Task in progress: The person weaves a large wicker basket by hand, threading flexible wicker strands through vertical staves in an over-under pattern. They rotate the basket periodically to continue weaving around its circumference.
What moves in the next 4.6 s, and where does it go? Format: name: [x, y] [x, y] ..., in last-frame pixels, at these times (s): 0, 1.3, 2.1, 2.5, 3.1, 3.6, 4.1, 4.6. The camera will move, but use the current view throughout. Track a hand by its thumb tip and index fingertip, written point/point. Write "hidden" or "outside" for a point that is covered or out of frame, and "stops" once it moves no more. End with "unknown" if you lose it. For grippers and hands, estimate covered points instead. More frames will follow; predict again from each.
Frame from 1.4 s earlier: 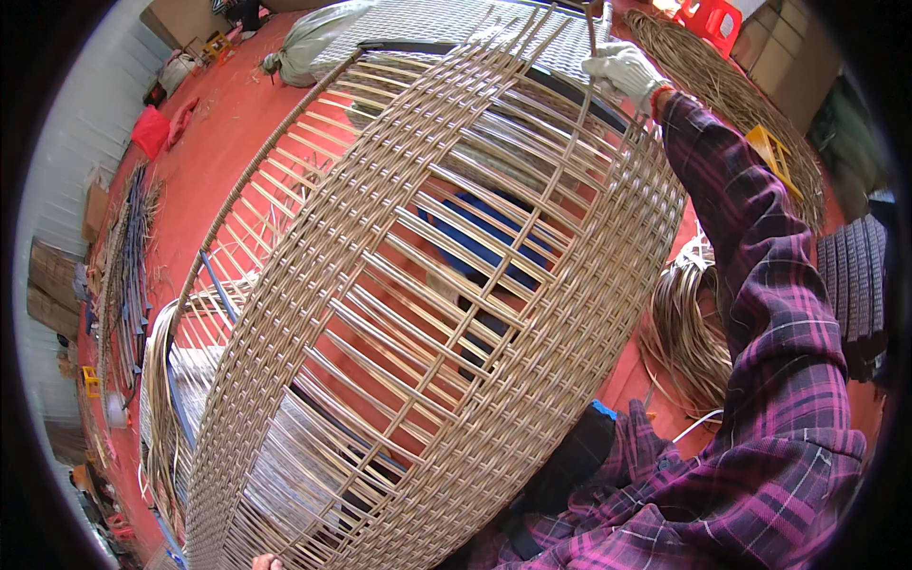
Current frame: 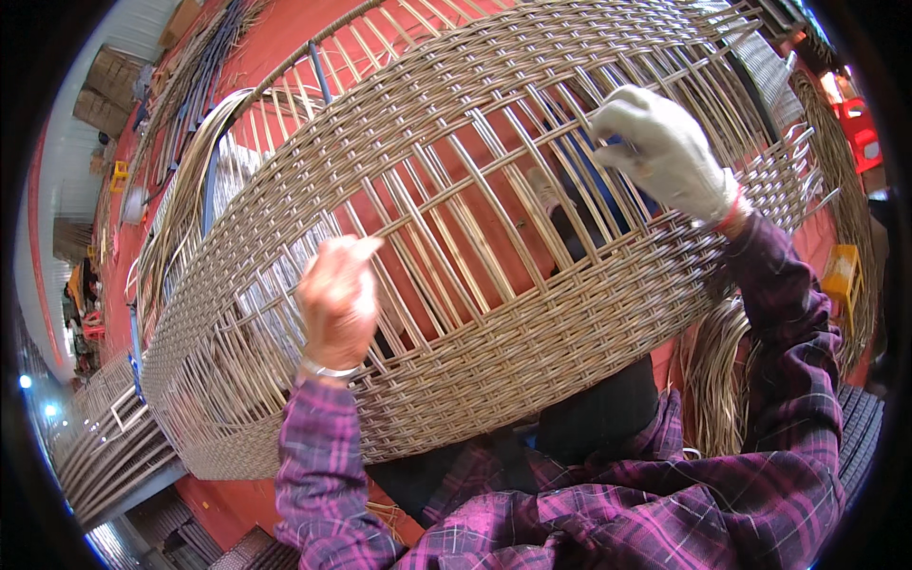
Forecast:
large woven wicker basket frame: [456, 235] [456, 235] [456, 235] [456, 235] [419, 239] [364, 269] [378, 267] [317, 350]
wicker weaving strand: [470, 178] [523, 100] [508, 99] [447, 152] [358, 247] stops
left hand: [359, 266]/[371, 248] [491, 137]/[489, 130] [494, 248]/[505, 212] [393, 362]/[371, 326] [344, 346]/[316, 333] [349, 342]/[344, 344] [539, 253]/[523, 268] [322, 376]/[310, 363]
right hand: [607, 144]/[606, 130] [650, 45]/[652, 42] [664, 78]/[671, 56] [606, 205]/[628, 151] [575, 200]/[601, 195] [615, 144]/[658, 158] [709, 93]/[724, 82] [372, 364]/[336, 348]

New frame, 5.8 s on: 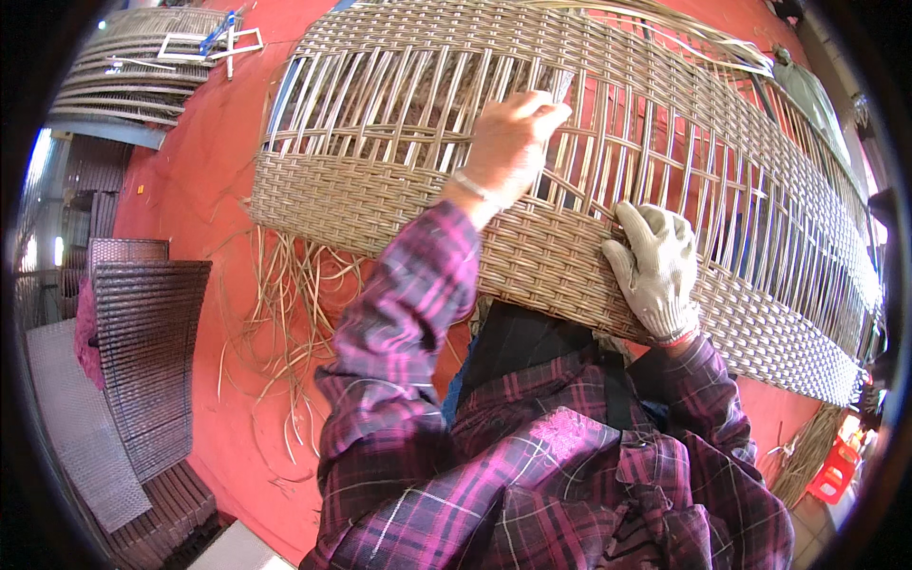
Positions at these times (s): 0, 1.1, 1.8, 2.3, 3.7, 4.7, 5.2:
large woven wicker basket frame: [598, 164] [559, 148] [568, 145] [539, 129] [462, 113] [450, 107] [452, 106]
wicker weaving strand: [598, 138] [565, 133] [563, 131] [523, 112] [438, 97] [441, 100] [446, 100]
left hand: [538, 121]/[558, 109] [426, 159]/[437, 151] [390, 99]/[394, 97] [353, 134]/[361, 119] [262, 166]/[262, 152] [259, 164]/[268, 156] [261, 144]/[264, 144]
right hand: [612, 247]/[627, 209] [493, 198]/[499, 149] [493, 194]/[505, 165] [503, 206]/[495, 167] [431, 244]/[417, 173] [437, 257]/[424, 183] [437, 255]/[425, 180]

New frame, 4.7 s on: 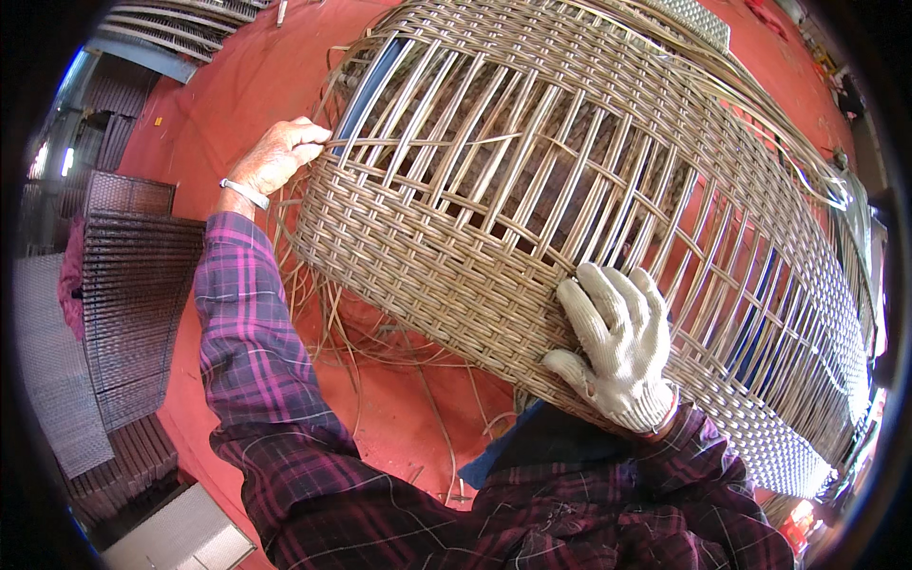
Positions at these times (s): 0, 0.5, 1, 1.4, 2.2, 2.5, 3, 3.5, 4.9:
large woven wicker basket frame: [620, 192] [625, 196] [636, 195] [660, 246] [620, 254] [620, 254] [620, 254] [620, 254] [644, 246]
wicker weaving strand: [606, 174] [611, 176] [619, 188] [634, 217] [691, 189] [774, 272] [772, 278] [788, 298] [777, 262]
left hand: [312, 151]/[325, 142] [321, 125]/[324, 126] [355, 37]/[361, 38] [342, 44]/[347, 40] [626, 139]/[622, 132] [625, 146]/[641, 133] [754, 254]/[762, 260] [715, 307]/[725, 301] [626, 323]/[632, 271]
right hand: [555, 365]/[571, 283] [557, 364]/[576, 283] [561, 371]/[572, 285] [558, 379]/[566, 301] [702, 242]/[712, 213] [720, 331]/[744, 297] [778, 319]/[784, 308] [808, 370]/[808, 362] [671, 388]/[711, 347]

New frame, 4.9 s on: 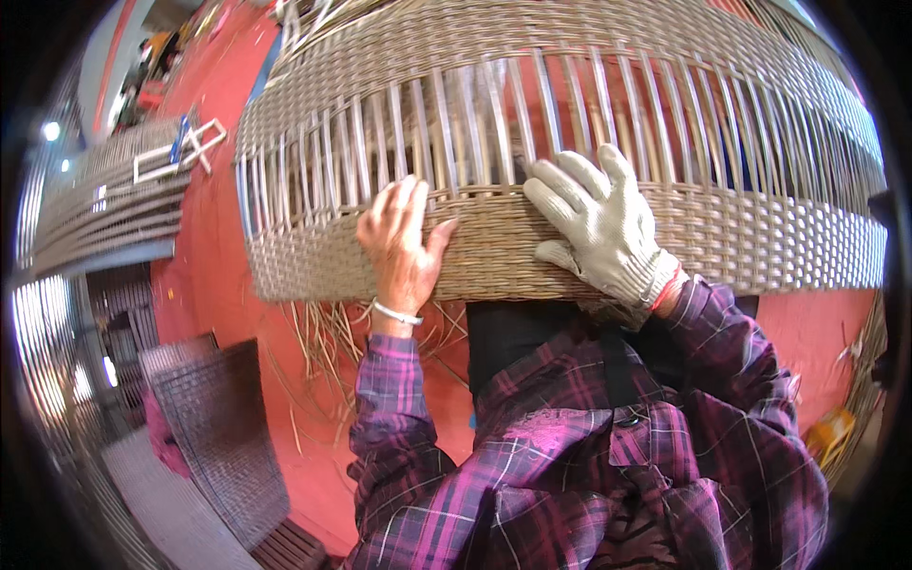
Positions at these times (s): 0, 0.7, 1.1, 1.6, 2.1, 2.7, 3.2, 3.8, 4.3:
large woven wicker basket frame: [556, 142] [539, 126] [550, 126] [549, 121] [562, 143] [657, 76] stops
wicker weaving strand: [534, 54] [534, 54] [450, 70] [442, 70] hidden hidden hidden hidden hidden
long pair of wicker strands: hidden hidden hidden hidden hidden hidden [795, 342] [795, 342] [821, 321]
left hand: [456, 221]/[423, 183] [372, 232]/[355, 208] [335, 166]/[331, 152] [301, 156]/[296, 144] [269, 152]/[260, 141] [612, 220]/[592, 152] [577, 194]/[538, 142] [538, 158]/[507, 117] [584, 157]/[579, 116]
right hand: [542, 248]/[536, 182] [529, 251]/[515, 182] [528, 252]/[513, 182] [527, 250]/[512, 179] [534, 258]/[527, 186] [686, 334]/[706, 297] [735, 368]/[736, 371] [705, 352]/[701, 361] [800, 314]/[791, 315]

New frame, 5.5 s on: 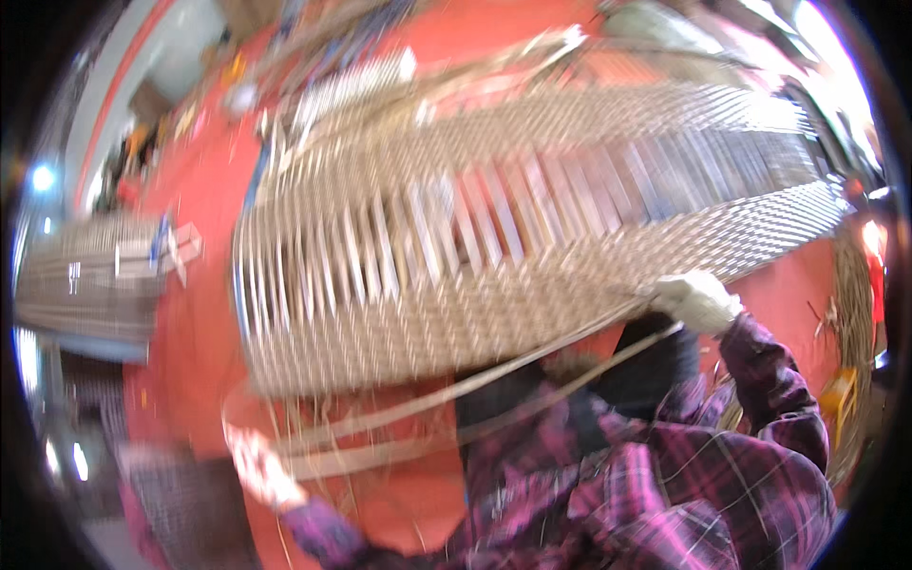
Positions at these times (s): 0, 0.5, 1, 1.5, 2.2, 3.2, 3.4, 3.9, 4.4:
long pair of wicker strands: [477, 382] [446, 406] [642, 328] [498, 364] [622, 302] [508, 351] [509, 376] [514, 362] [554, 382]
left hand: [237, 435]/[228, 428] [309, 391]/[296, 382] [461, 390]/[452, 363] [308, 429]/[311, 426] [477, 389]/[474, 373] [378, 416]/[381, 413] [426, 409]/[421, 384] [437, 403]/[439, 392] [512, 397]/[516, 398]
right hand: [654, 301]/[659, 300] [631, 267]/[625, 263] [474, 378]/[472, 370] [639, 327]/[635, 322] [500, 382]/[501, 374] [609, 309]/[606, 309] [544, 359]/[540, 354] [579, 342]/[573, 342] [589, 357]/[588, 358]

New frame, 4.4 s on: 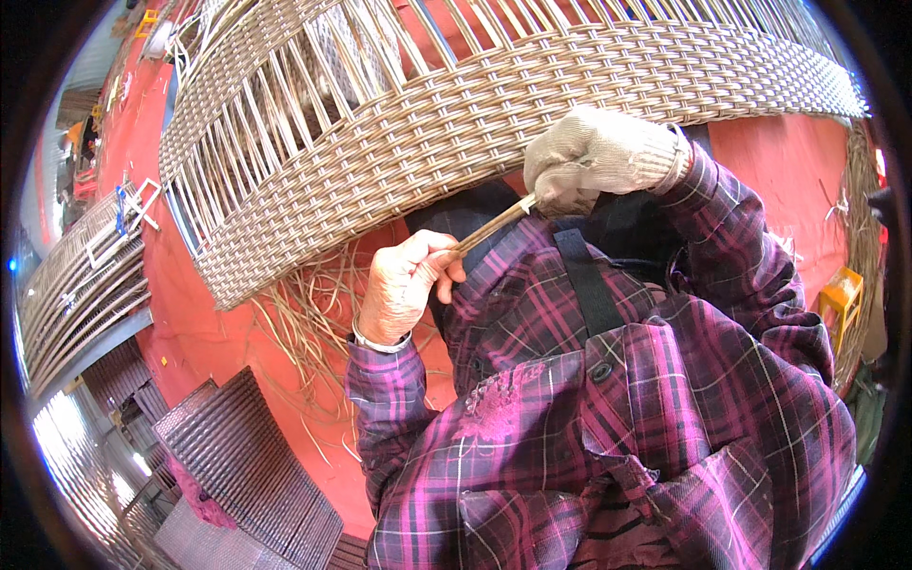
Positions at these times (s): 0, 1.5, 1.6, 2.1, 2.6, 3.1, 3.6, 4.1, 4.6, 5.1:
large woven wicker basket frame: [428, 64] [428, 64] [428, 64] [428, 64] [365, 54] [341, 87] [189, 246] stops
long pair of wicker strands: [492, 228] [513, 209] [504, 213] [474, 202] [312, 244] [318, 275] [197, 274] [202, 252] stops
left hand: [450, 251]/[458, 250] [499, 229]/[496, 227] [499, 226]/[497, 224] [458, 225]/[456, 209] [316, 266]/[313, 257] [320, 303]/[312, 284] [200, 290]/[199, 284] [202, 266]/[209, 253] [209, 265]/[209, 247] [213, 265]/[214, 250]
right hand: [541, 192]/[542, 193] [536, 218]/[512, 209] [527, 220]/[508, 209] [471, 157]/[463, 145] [401, 109]/[418, 75] [494, 65]/[537, 50] [300, 104]/[284, 91] [200, 225]/[190, 227] [201, 223]/[196, 234] [198, 233]/[196, 243]

